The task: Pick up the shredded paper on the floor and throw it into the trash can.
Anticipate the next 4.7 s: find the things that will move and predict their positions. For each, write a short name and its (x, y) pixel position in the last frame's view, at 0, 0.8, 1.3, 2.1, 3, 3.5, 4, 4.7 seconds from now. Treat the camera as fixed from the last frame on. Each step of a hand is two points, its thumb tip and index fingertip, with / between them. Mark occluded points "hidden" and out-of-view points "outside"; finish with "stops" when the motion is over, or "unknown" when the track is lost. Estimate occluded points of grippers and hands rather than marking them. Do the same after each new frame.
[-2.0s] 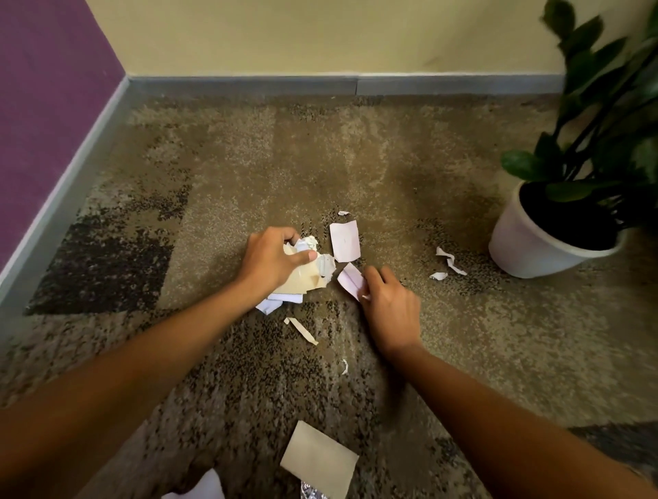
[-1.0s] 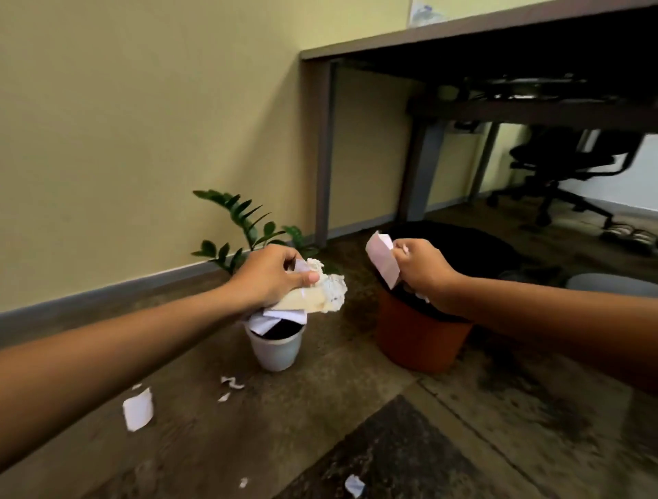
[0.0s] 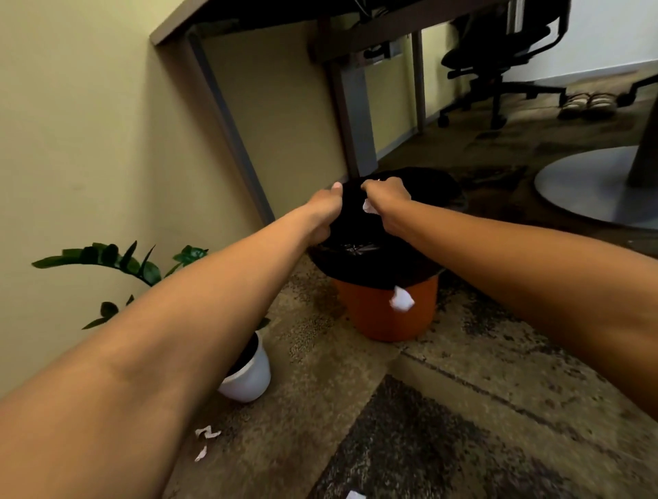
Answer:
crumpled white paper scrap: (402, 299) (470, 400) hidden hidden hidden hidden hidden hidden
crumpled white paper ball: (356, 495) (356, 495) (356, 495) outside (301, 298) (370, 217) hidden hidden
flat greyish-white paper scrap: outside outside outside outside (303, 354) (357, 228) hidden hidden
left hand: (336, 185)/(340, 200) (323, 459)/(321, 442) outside outside (299, 329)/(303, 324) (344, 207)/(338, 209) (257, 279)/(268, 276) outside
right hand: (364, 187)/(371, 191) (354, 377)/(341, 381) (459, 399)/(443, 371) outside/(322, 489) (313, 300)/(310, 293) (375, 216)/(360, 211) (291, 281)/(283, 284) outside

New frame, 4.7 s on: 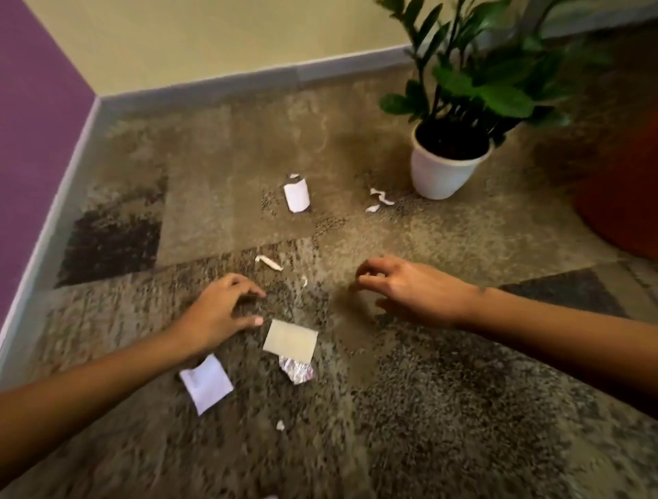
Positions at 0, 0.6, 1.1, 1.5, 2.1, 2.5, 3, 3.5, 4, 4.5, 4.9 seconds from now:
cream paper strip: (269, 262) (269, 262) (269, 262) (274, 268) (273, 279) hidden hidden hidden hidden hidden hidden
beige cardboard piece: (291, 341) (283, 351) (292, 356) (315, 334) (377, 217) (354, 219) (365, 261) (476, 215) outside hidden hidden
silver foil wrapper: (296, 369) hidden hidden hidden (366, 213) (355, 209) hidden hidden hidden hidden hidden
white square paper: (207, 384) (214, 383) (247, 303) (253, 279) (264, 286) (266, 284) (280, 267) (388, 191) outside hidden hidden
left hand: (260, 322)/(264, 296) (217, 387)/(238, 346) (260, 294)/(257, 288) (257, 272)/(263, 262) (270, 288)/(278, 276) (264, 282)/(275, 276) (288, 261)/(287, 254) (400, 193)/(409, 174) outside outside outside
right hand: (372, 294)/(348, 279) (286, 378)/(262, 358) (298, 372)/(294, 367) (326, 348)/(319, 337) (375, 219)/(372, 214) (366, 220)/(355, 216) (376, 249)/(374, 248) (518, 192)/(503, 187) outside outside outside

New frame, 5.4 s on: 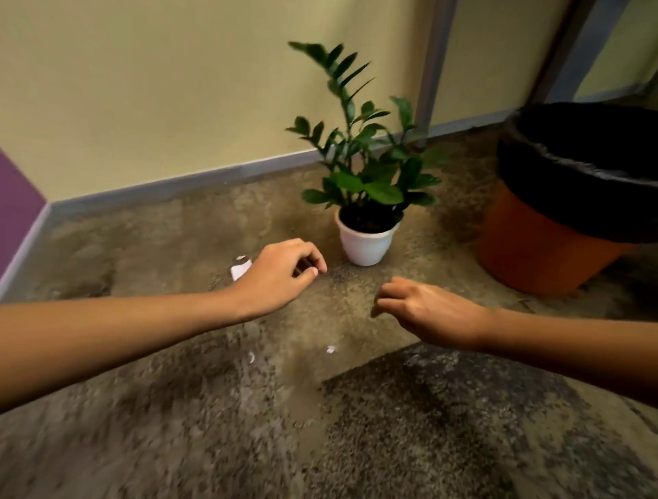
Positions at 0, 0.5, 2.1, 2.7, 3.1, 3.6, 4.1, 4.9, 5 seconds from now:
pinkish-white rectangular paper: (241, 272) (241, 272) (217, 240) (245, 244) (237, 241) (231, 241) (243, 246) (258, 273) (267, 290)
tiny white paper bit: outside outside outside outside outside outside outside (263, 398) (267, 381)
left hand: (315, 268)/(323, 270) (241, 295)/(240, 277) (203, 243)/(202, 231) (237, 253)/(238, 252) (229, 248)/(231, 250) (220, 246)/(225, 238) (237, 246)/(238, 231) (255, 275)/(257, 260) (263, 292)/(263, 277)
right hand: (393, 309)/(369, 308) (327, 354)/(318, 347) (257, 365)/(247, 351) (260, 363)/(250, 351) unknown

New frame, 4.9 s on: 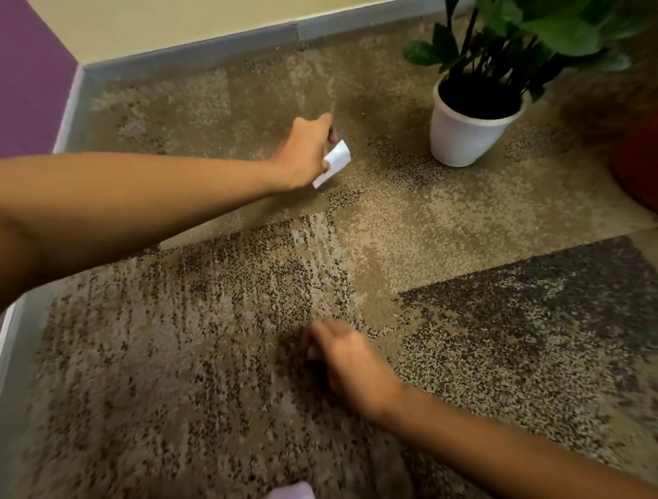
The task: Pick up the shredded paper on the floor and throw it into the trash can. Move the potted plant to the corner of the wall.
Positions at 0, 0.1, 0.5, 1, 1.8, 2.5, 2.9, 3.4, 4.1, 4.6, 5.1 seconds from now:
pinkish-white rectangular paper: (333, 164) (342, 186) (408, 213) (464, 176) outside hidden hidden hidden hidden hidden hidden
tiny white paper bit: (342, 303) (348, 287) hidden hidden hidden hidden hidden hidden hidden hidden hidden
green plant in white pot: (474, 113) (474, 113) (474, 113) (474, 113) (474, 113) (474, 113) (474, 113) (474, 113) (473, 109) (452, 105) (396, 135)
left hand: (329, 166)/(330, 147) (337, 188)/(336, 170) (400, 214)/(401, 193) (450, 146)/(458, 147) (525, 114)/(524, 127) (492, 146)/(483, 153) (447, 142)/(440, 152) (446, 117)/(445, 113) (456, 107)/(439, 98) (428, 108)/(417, 97) (363, 126)/(349, 114)
right hand: (330, 339)/(313, 326) (357, 282)/(345, 281) (394, 224)/(394, 224) (478, 151)/(472, 147) outside outside (571, 110)/(564, 105) (516, 124)/(511, 124) (504, 120)/(518, 106) (485, 109)/(491, 94) (434, 138)/(444, 117)

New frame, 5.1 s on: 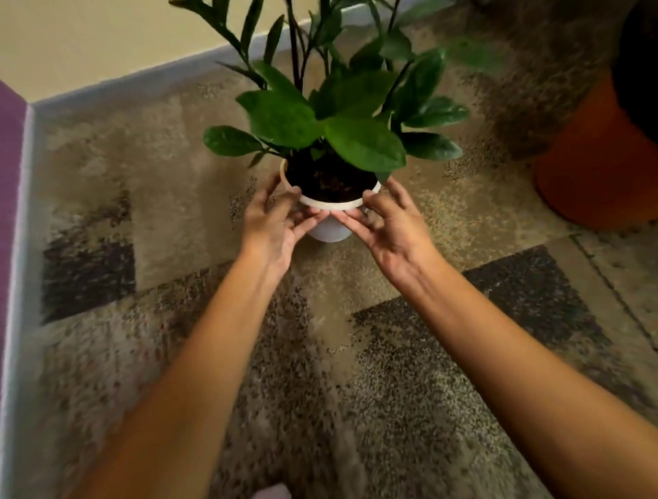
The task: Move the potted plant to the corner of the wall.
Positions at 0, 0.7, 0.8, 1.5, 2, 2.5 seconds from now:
green plant in white pot: (330, 190) (99, 30) outside outside outside (25, 89)
left hand: (298, 191)/(287, 174) (22, 49)/(31, 33) outside outside outside (9, 99)/(9, 101)
right hand: (358, 200)/(368, 175) (170, 28)/(215, 23) outside outside outside/(1, 8) (52, 78)/(63, 76)

